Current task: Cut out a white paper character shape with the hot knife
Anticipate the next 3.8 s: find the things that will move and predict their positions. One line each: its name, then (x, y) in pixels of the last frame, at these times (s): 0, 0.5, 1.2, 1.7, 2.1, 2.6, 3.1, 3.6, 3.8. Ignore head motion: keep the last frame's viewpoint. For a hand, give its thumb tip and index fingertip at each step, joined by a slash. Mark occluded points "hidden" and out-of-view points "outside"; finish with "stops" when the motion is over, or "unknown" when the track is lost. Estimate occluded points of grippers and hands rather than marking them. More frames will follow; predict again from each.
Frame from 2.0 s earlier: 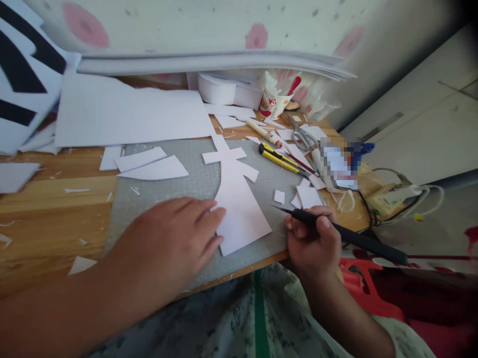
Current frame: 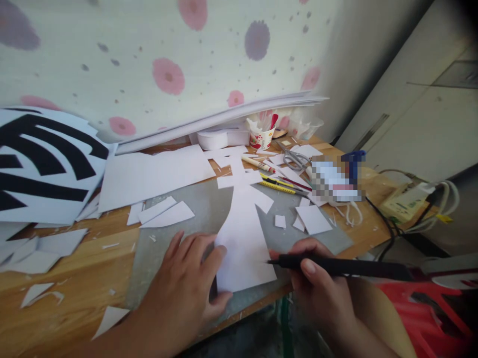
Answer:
black utility knife: (336, 266) (307, 238) (268, 244) (266, 245) (268, 246) (270, 245) (270, 252) (271, 260) (273, 264)
left hand: (219, 278)/(225, 256) (226, 294)/(225, 263) (221, 286)/(229, 259) (221, 288)/(228, 259) (224, 293)/(227, 261) (221, 288)/(229, 259) (228, 288)/(230, 259) stops
right hand: (301, 260)/(295, 259) (258, 233)/(263, 223) (233, 238)/(229, 233) (232, 239)/(228, 236) (231, 241)/(227, 237) (232, 240)/(228, 234) (231, 245)/(228, 238) (234, 250)/(231, 243) (237, 252)/(233, 245)

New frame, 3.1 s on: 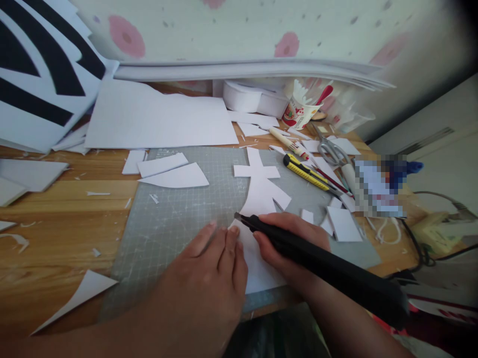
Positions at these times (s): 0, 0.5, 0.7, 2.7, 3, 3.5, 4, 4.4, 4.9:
black utility knife: (321, 261) (323, 273) (326, 279) (431, 324) (367, 278) (384, 281) (443, 329) (364, 243) (364, 258)
white paper character cutout: (260, 202) (260, 202) (260, 202) (260, 202) (261, 217) (278, 210) (281, 201) (255, 221) (247, 211)
left hand: (244, 282)/(246, 246) (246, 281)/(245, 249) (246, 281)/(246, 249) (242, 279)/(243, 252) (231, 277)/(241, 243) (250, 253)/(245, 234) (250, 263)/(242, 245) (263, 279)/(264, 266) (258, 273)/(263, 250)
right hand: (258, 233)/(258, 225) (261, 240)/(262, 232) (264, 243)/(265, 235) (351, 285)/(356, 268) (319, 250)/(314, 218) (366, 271)/(344, 222) (370, 299)/(363, 232) (324, 225)/(316, 202) (298, 232)/(304, 212)

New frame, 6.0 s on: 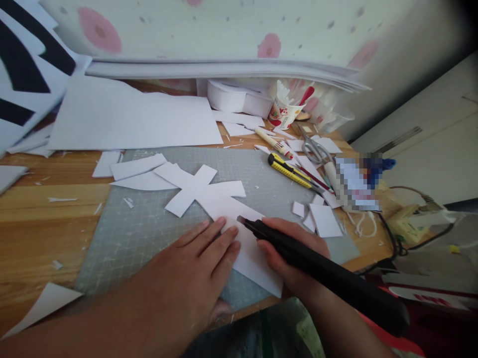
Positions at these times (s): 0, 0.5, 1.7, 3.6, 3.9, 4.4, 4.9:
black utility knife: (323, 268) (320, 279) (339, 308) (343, 341) outside (329, 268) (319, 264)
left hand: (232, 299)/(241, 245) (231, 278)/(239, 245) (227, 272)/(240, 246) (221, 267)/(234, 244) (228, 272)/(238, 247) (238, 273)/(241, 245) (235, 270)/(240, 245)
right hand: (263, 240)/(262, 225) (259, 247)/(259, 228) (271, 262)/(272, 245) (281, 282)/(278, 267) (307, 302)/(302, 285) (265, 237)/(261, 223) (260, 239)/(257, 223)

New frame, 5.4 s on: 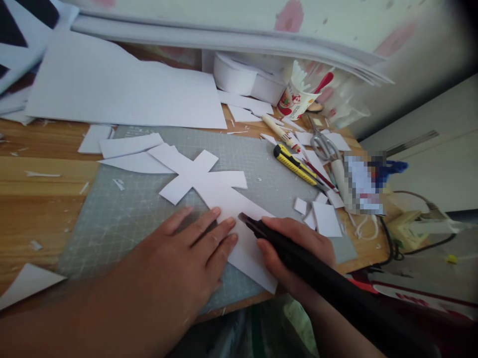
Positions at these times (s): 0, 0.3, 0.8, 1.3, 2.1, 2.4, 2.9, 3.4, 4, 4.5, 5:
black utility knife: (329, 283) (346, 316) outside (376, 270) (328, 265) (327, 263) (326, 275) (338, 297) (374, 355) outside (363, 312)
white paper character cutout: (221, 197) (221, 197) (221, 197) (221, 197) (236, 202) (237, 202) (237, 202) (237, 202) (237, 202) (237, 202) (234, 206)
left hand: (228, 265)/(238, 238) (223, 263)/(236, 239) (220, 265)/(233, 241) (222, 271)/(237, 244) (226, 278)/(240, 239) (225, 275)/(238, 239) (229, 278)/(240, 240) (228, 276)/(237, 240) (224, 272)/(237, 240) (223, 269)/(236, 241) (222, 257)/(231, 227)
right hand: (262, 240)/(261, 225) (271, 259)/(269, 243) (290, 311)/(289, 297) (315, 244)/(309, 227) (268, 232)/(267, 219) (269, 232)/(265, 219) (264, 237)/(262, 223) (270, 251)/(268, 235) (288, 284)/(288, 266) (315, 327)/(317, 313) (303, 272)/(302, 247)

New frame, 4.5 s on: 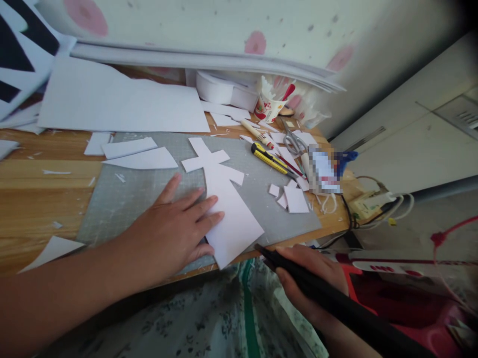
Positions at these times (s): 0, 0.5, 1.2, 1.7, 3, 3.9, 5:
black utility knife: (329, 300) (310, 251) (298, 246) (287, 236) (264, 182) stops
white paper character cutout: (221, 193) (219, 195) (223, 201) (214, 175) (232, 152) (240, 144) (266, 127)
angular white paper offcut: hidden hidden hidden hidden (200, 240) (187, 194) (179, 180)
left hand: (210, 241)/(220, 219) (209, 230)/(216, 209) (208, 201)/(208, 186) (208, 199)/(206, 183) (204, 184)/(206, 170) (212, 205)/(216, 186) (192, 167)/(167, 128)
right hand: (280, 271)/(277, 254) (268, 229)/(270, 216) (269, 219)/(267, 210) (264, 219)/(257, 204) (250, 187)/(235, 207) (244, 184)/(229, 202) (274, 164)/(248, 184)

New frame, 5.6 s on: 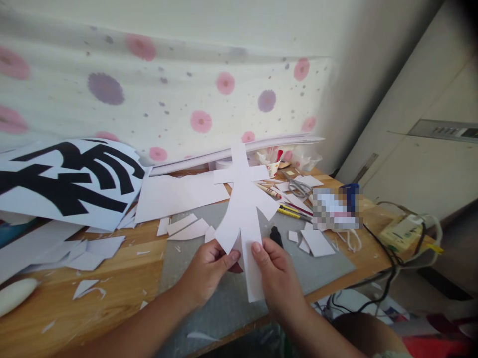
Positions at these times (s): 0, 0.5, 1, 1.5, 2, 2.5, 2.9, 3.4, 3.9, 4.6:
black utility knife: (276, 238) (276, 238) (276, 238) (276, 238) (284, 272) (262, 268) (250, 255) (254, 256) (255, 261) (245, 264)
white paper character cutout: (245, 204) (242, 201) (263, 194) (231, 213) (220, 216) (234, 226) (235, 230) (235, 232) (233, 229) (243, 246)
small triangular white paper offcut: (238, 249) (238, 253) (225, 233) hidden hidden hidden hidden hidden hidden hidden
left hand: (242, 252)/(242, 253) (245, 256)/(245, 259) (226, 229)/(223, 221) (227, 233)/(228, 236) (224, 229)/(223, 227) (222, 233)/(223, 229) (222, 237)/(224, 238) (222, 239)/(223, 248) (220, 238)/(221, 247) (224, 247)/(234, 251)
right hand: (250, 242)/(248, 262) (251, 241)/(250, 263) (268, 226)/(261, 242) (245, 250)/(248, 267) (274, 250)/(275, 230) (265, 274)/(252, 272) (257, 265)/(246, 259) (254, 265)/(246, 254) (254, 269)/(244, 249) (251, 275)/(240, 257)

